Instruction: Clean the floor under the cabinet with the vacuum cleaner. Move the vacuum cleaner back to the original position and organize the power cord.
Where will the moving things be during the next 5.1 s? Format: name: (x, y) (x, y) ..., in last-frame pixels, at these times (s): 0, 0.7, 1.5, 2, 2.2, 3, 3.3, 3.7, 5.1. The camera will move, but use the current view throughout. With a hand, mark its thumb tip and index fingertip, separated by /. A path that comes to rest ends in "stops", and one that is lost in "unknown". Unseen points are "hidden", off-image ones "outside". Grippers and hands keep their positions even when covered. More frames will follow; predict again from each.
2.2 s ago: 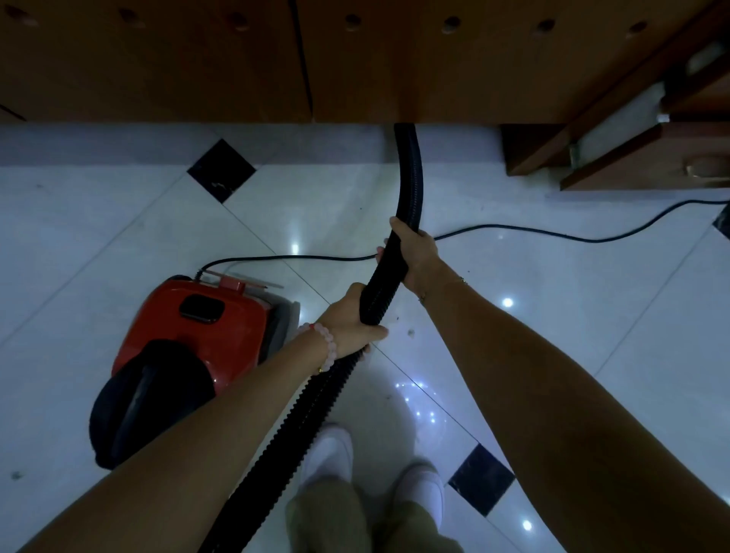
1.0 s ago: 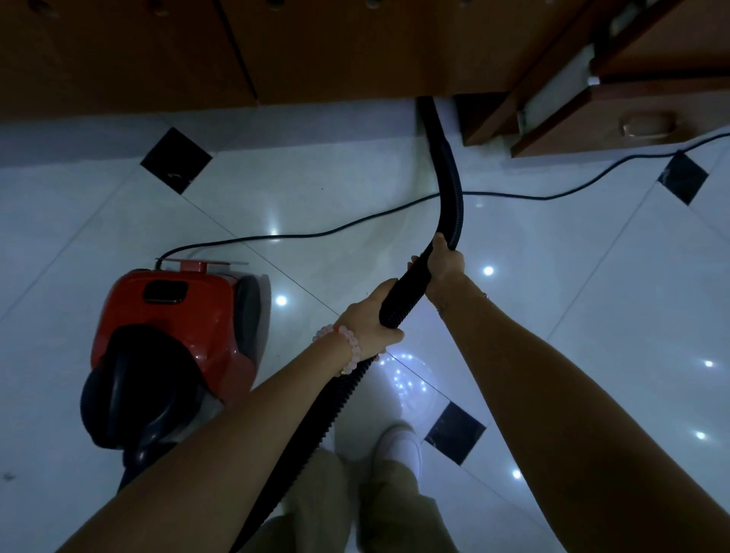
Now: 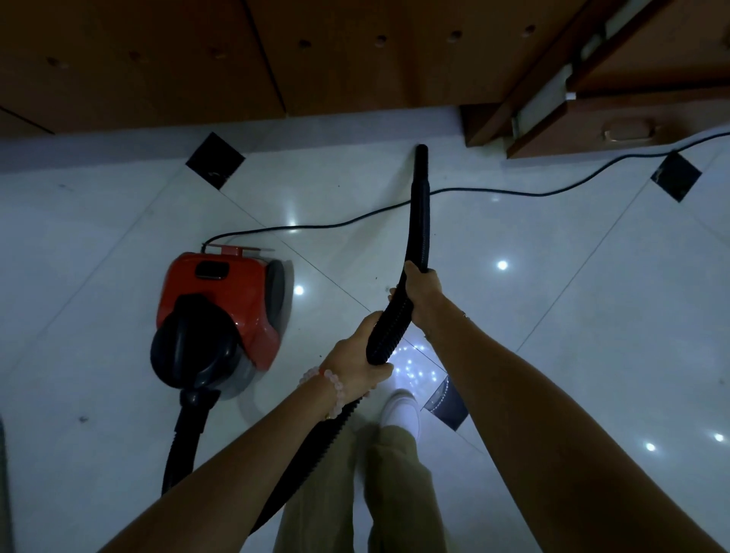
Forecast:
black vacuum hose with nozzle: (391, 325) (422, 350) (419, 345) (373, 364) (333, 365) (265, 349) (277, 352) (279, 361) hidden
left hand: (387, 360)/(387, 309) (417, 386)/(417, 325) (416, 385)/(412, 323) (374, 411)/(361, 347) (331, 410)/(322, 347) (223, 302)/(212, 265) (232, 304)/(219, 262) (211, 301)/(207, 273) unknown
right hand: (404, 265)/(402, 270) (446, 292)/(439, 296) (437, 283)/(430, 289) (380, 290)/(380, 298) (335, 288)/(343, 291) (238, 288)/(264, 267) (255, 287)/(278, 267) (257, 281)/(280, 264) unknown

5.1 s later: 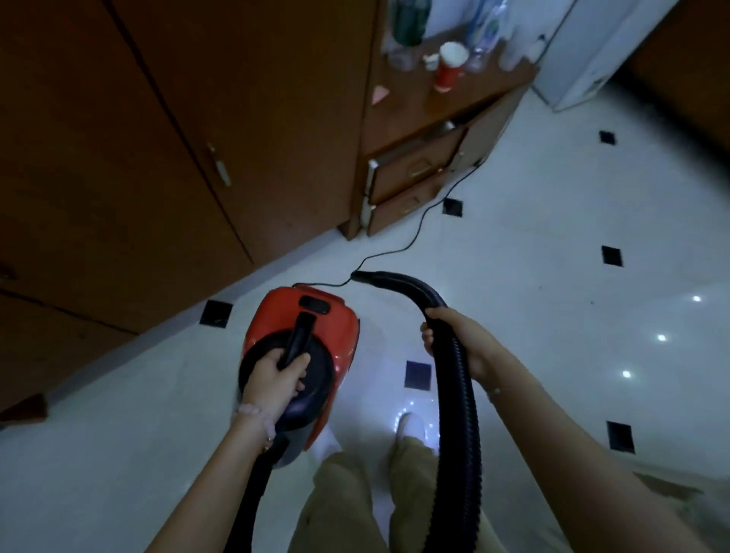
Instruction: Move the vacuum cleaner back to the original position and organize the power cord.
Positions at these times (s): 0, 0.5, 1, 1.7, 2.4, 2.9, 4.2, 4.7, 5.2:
red canister vacuum cleaner: (299, 363) (424, 311) (552, 256) (627, 154) (682, 110) (670, 71) (552, 98) (530, 100) (523, 107)
black vacuum hose with nozzle: (455, 388) (652, 380) outside outside outside outside (645, 23) (621, 37) (621, 38)
left hand: (306, 353)/(307, 361) (468, 281)/(470, 293) (611, 215)/(614, 225) (697, 111)/(694, 116) outside (727, 18)/outside (581, 60)/(578, 67) (557, 66)/(552, 74) (551, 73)/(545, 81)
right hand: (424, 312)/(424, 309) (649, 280)/(634, 280) outside outside outside outside (625, 21)/(616, 21) (602, 34)/(596, 33) (602, 35)/(596, 32)

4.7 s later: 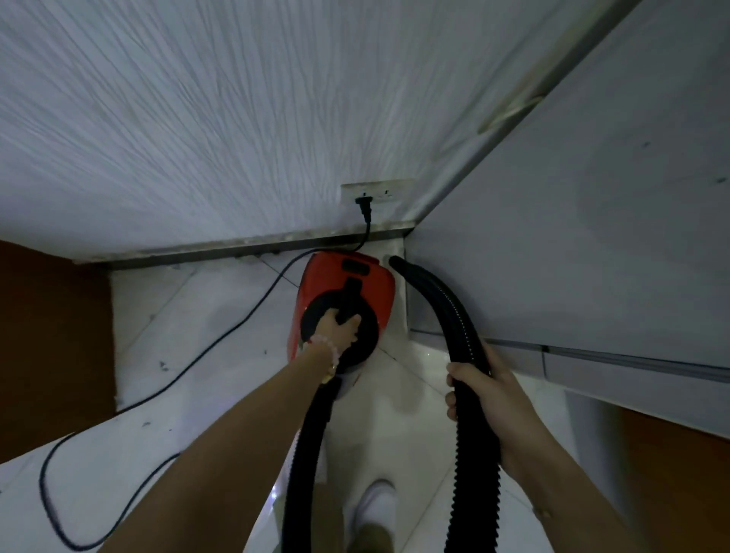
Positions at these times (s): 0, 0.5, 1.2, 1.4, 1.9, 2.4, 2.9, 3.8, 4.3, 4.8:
red canister vacuum cleaner: (342, 310) (337, 307) (336, 318) stops
black vacuum hose with nozzle: (477, 439) (472, 442) (463, 442) (476, 440) (475, 436) (462, 431) (427, 461) (326, 424) (376, 479) (425, 502)
black power cord: (120, 412) (120, 412) (120, 412) (120, 412) (120, 412) (120, 412) (120, 412) (33, 514) outside (162, 388)
left hand: (356, 315)/(351, 319) (347, 316)/(340, 316) (347, 337)/(339, 338) (351, 344)/(340, 345) (342, 353)/(332, 347) (324, 374)/(321, 362) (230, 444)/(235, 440) (161, 486)/(156, 465) (147, 508)/(145, 511) (170, 352)/(165, 355)
right hand: (443, 364)/(445, 334) (441, 368)/(451, 327) (429, 361)/(434, 328) (437, 361)/(445, 321) (431, 357)/(430, 332) (420, 353)/(419, 330) (371, 382)/(367, 343) (283, 402)/(307, 371) (315, 414)/(320, 387) (369, 401)/(367, 365)

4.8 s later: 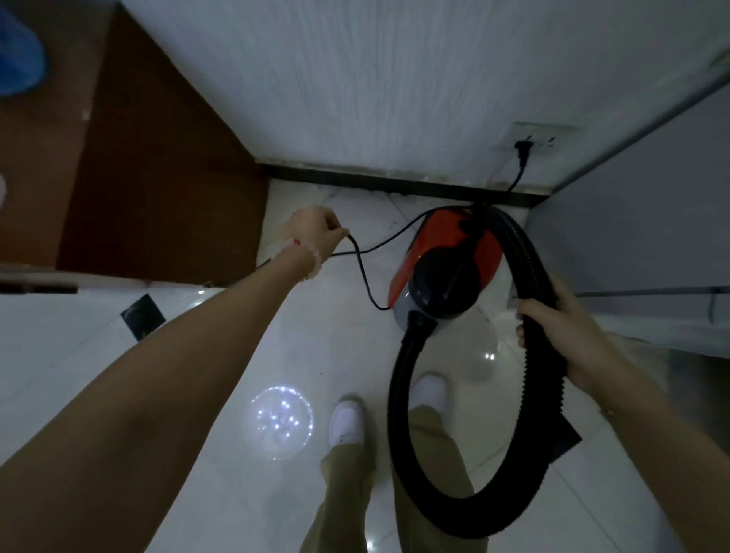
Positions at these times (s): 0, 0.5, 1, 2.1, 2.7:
black vacuum hose with nozzle: (542, 393) (541, 366) (517, 359) (567, 331) (566, 366)
black power cord: (349, 238) (373, 209) (395, 194) (384, 209) (384, 209)
left hand: (349, 221)/(339, 226) (371, 190)/(370, 194) (388, 180)/(391, 183) (394, 255)/(404, 259) (368, 301)/(375, 299)
right hand: (510, 299)/(512, 271) (513, 279)/(519, 249) (496, 280)/(516, 250) (580, 222)/(582, 222) (575, 281)/(599, 243)

